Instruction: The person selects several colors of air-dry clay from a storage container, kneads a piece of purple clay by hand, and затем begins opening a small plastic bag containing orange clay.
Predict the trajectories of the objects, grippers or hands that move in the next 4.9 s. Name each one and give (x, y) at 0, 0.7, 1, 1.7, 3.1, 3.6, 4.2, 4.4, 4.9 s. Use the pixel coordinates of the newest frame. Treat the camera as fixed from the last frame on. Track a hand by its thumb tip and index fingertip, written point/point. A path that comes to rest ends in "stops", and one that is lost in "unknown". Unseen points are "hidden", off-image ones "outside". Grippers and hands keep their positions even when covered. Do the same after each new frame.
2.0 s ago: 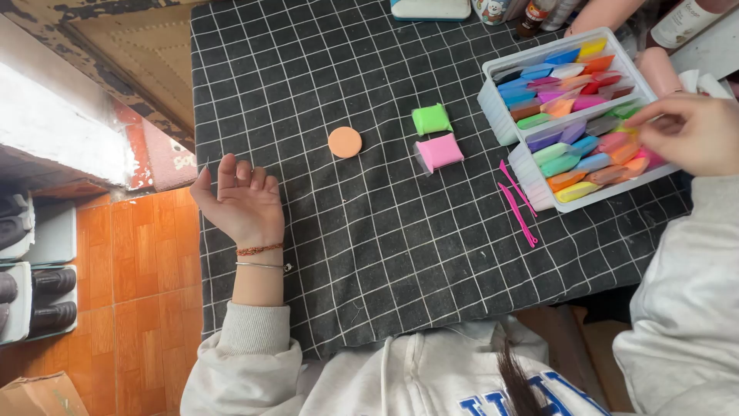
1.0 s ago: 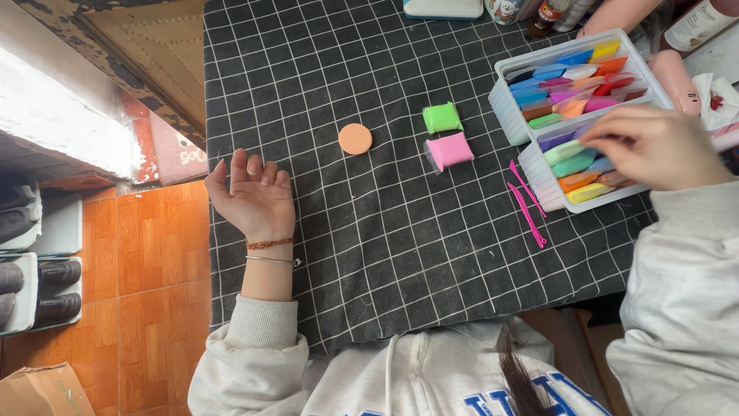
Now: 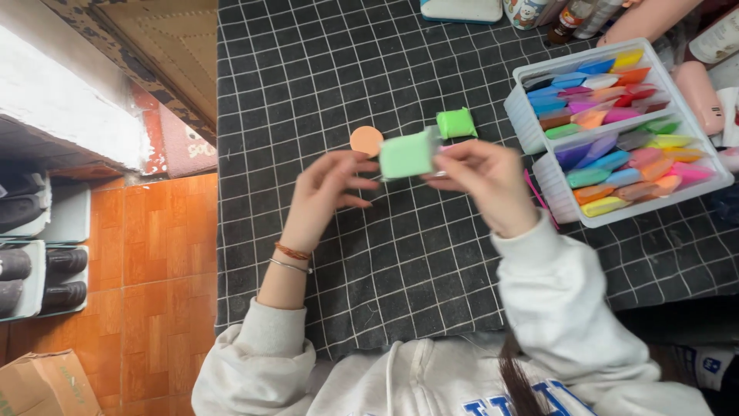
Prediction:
mint green clay packet: (408, 155) (394, 159) (390, 160) (390, 162) (580, 165) stops
left hand: (353, 162)/(366, 155) (384, 175)/(371, 179) (395, 187)/(387, 191) (389, 188)/(385, 191) (395, 208)/(395, 210) (394, 209)/(394, 210) (392, 209)/(392, 209) stops
right hand: (436, 159)/(435, 156) (404, 178)/(410, 176) (394, 191)/(399, 190) (394, 187)/(395, 191) (617, 160)/(601, 161) (678, 109)/(685, 108) (668, 93)/(674, 92) (665, 94)/(671, 94) (632, 116)/(632, 100)

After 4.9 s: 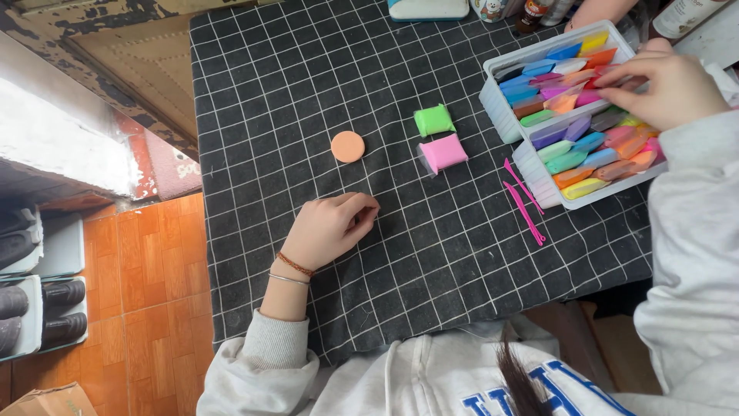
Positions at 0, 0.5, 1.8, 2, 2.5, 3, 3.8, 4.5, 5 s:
hot pink clay packet: (589, 97) (697, 21) hidden hidden (579, 101) stops
purple clay packet: (553, 91) (553, 91) (553, 96) (548, 98) (408, 121) (356, 178) (360, 192) stops
left hand: (369, 211)/(371, 212) (371, 216)/(376, 212) (367, 213)/(367, 214) (367, 213)/(366, 214) (364, 196)/(357, 164) (368, 192)/(348, 160) (367, 185)/(362, 207) (356, 189)/(364, 200) (360, 192)/(369, 203)
right hand: (603, 96)/(601, 81) (664, 45)/(663, 42) (561, 99)/(558, 89) (569, 91)/(562, 93) (435, 126)/(442, 122) (382, 174)/(379, 174) (367, 203)/(366, 194) (367, 193)/(364, 191) (365, 201)/(365, 191)

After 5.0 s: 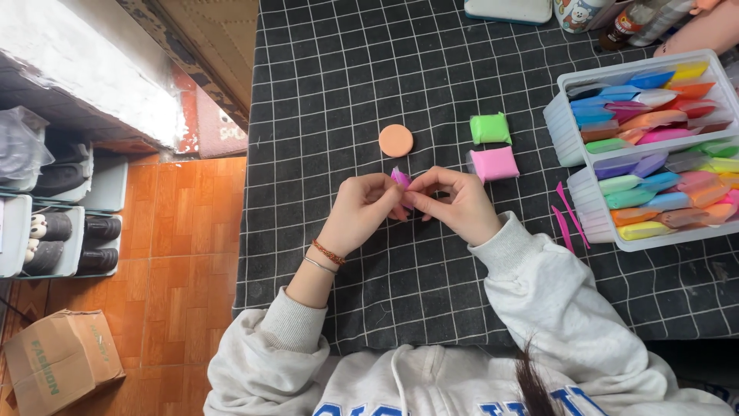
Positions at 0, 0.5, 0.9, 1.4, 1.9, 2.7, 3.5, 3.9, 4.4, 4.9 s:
left hand: (402, 189)/(409, 202) (398, 193)/(404, 203) (409, 185)/(412, 205) (405, 172)/(412, 200) (408, 177)/(415, 202) (406, 179)/(414, 202) (410, 186)/(415, 204) (408, 186)/(414, 204) (413, 191)/(414, 207) (407, 205)/(399, 214)

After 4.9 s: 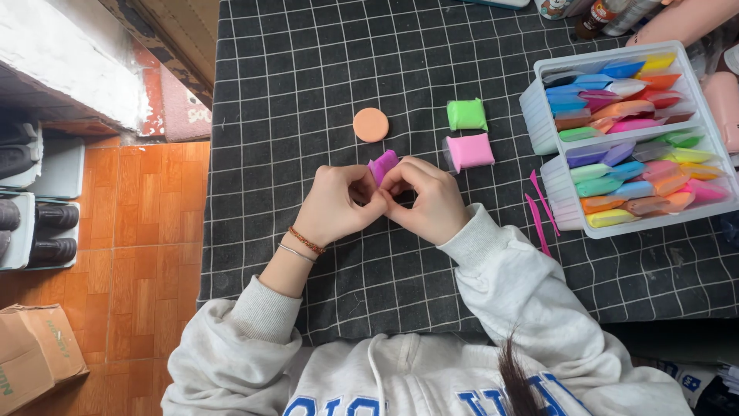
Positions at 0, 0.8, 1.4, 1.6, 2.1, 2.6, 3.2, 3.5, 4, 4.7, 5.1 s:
left hand: (382, 193)/(374, 202) (376, 190)/(373, 200) (370, 187)/(363, 205) (373, 188)/(366, 206) (400, 196)/(375, 131) (384, 193)/(382, 149) (381, 191)/(382, 154) (379, 189)/(377, 153) (379, 182)/(381, 149) (378, 181)/(383, 152) (375, 175)/(379, 150)
right hand: (379, 191)/(383, 189) (381, 192)/(382, 193) (388, 181)/(391, 180) (382, 176)/(386, 179) (399, 168)/(407, 171) (392, 174)/(393, 166) (385, 182)/(387, 169) (382, 178)/(377, 164) (390, 178)/(379, 167) (385, 184)/(378, 178) (393, 181)/(383, 177)

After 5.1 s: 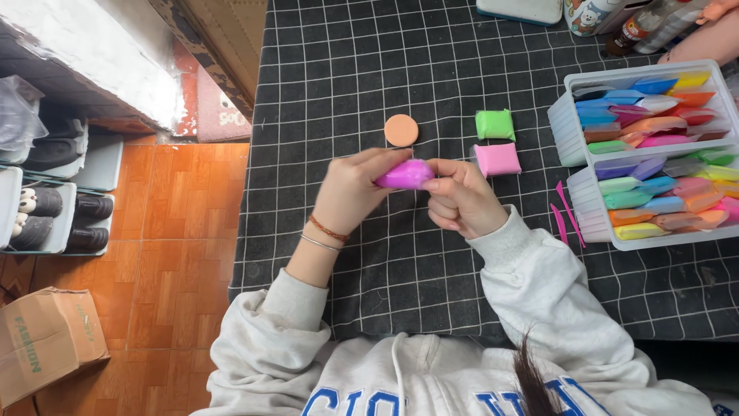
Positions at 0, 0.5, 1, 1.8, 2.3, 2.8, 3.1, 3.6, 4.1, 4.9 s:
purple clay packet: (402, 176) (350, 144) (369, 159) (350, 149) (382, 172) (393, 191) (392, 188) (388, 177) (391, 180) (394, 179)
lump of purple clay: hidden (499, 132) (443, 160) (438, 156) (459, 159) (436, 200) (431, 204) (420, 207) (433, 201) (430, 193)
left hand: (406, 178)/(412, 154) (365, 150)/(353, 131) (385, 164)/(372, 142) (382, 151)/(358, 146) (409, 195)/(384, 157) (401, 197)/(382, 186) (387, 178)/(377, 185) (385, 172)/(371, 178) (393, 173)/(382, 178) (383, 173)/(379, 172)
right hand: (424, 185)/(414, 180) (496, 138)/(493, 134) (442, 156)/(442, 162) (442, 154)/(435, 137) (453, 154)/(445, 147) (402, 199)/(398, 190) (400, 200)/(390, 187) (388, 199)/(380, 179) (400, 194)/(390, 190) (397, 198)/(395, 180)

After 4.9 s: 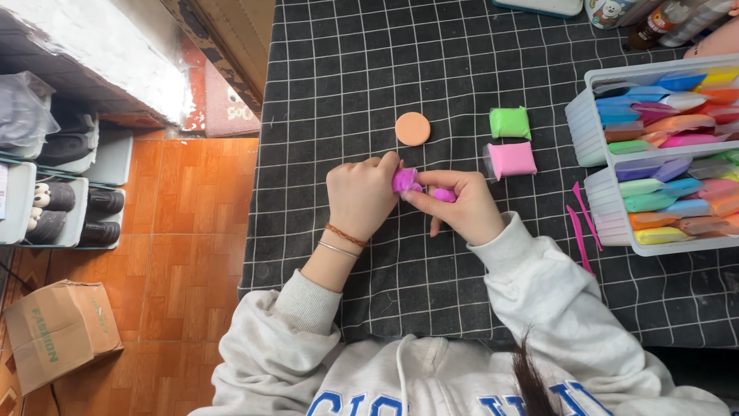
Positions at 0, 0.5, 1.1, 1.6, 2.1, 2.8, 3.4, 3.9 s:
purple clay packet: (405, 181) (410, 173) (412, 179) (396, 185) (390, 173) (405, 95) (573, 68) (573, 68)
lump of purple clay: (442, 194) (448, 185) (444, 183) (425, 190) (439, 175) (525, 143) (569, 158) (464, 135)
left hand: (393, 174)/(389, 172) (401, 167)/(397, 169) (403, 179)/(394, 189) (392, 191)/(385, 196) (387, 170)/(379, 172) (426, 110)/(402, 97) (559, 78)/(525, 58) (466, 160)/(455, 118)
right hand: (408, 199)/(406, 181) (420, 179)/(411, 177) (412, 193)/(412, 173) (397, 199)/(396, 181) (432, 175)/(431, 176) (520, 132)/(511, 108) (593, 123)/(571, 167) (462, 130)/(451, 114)

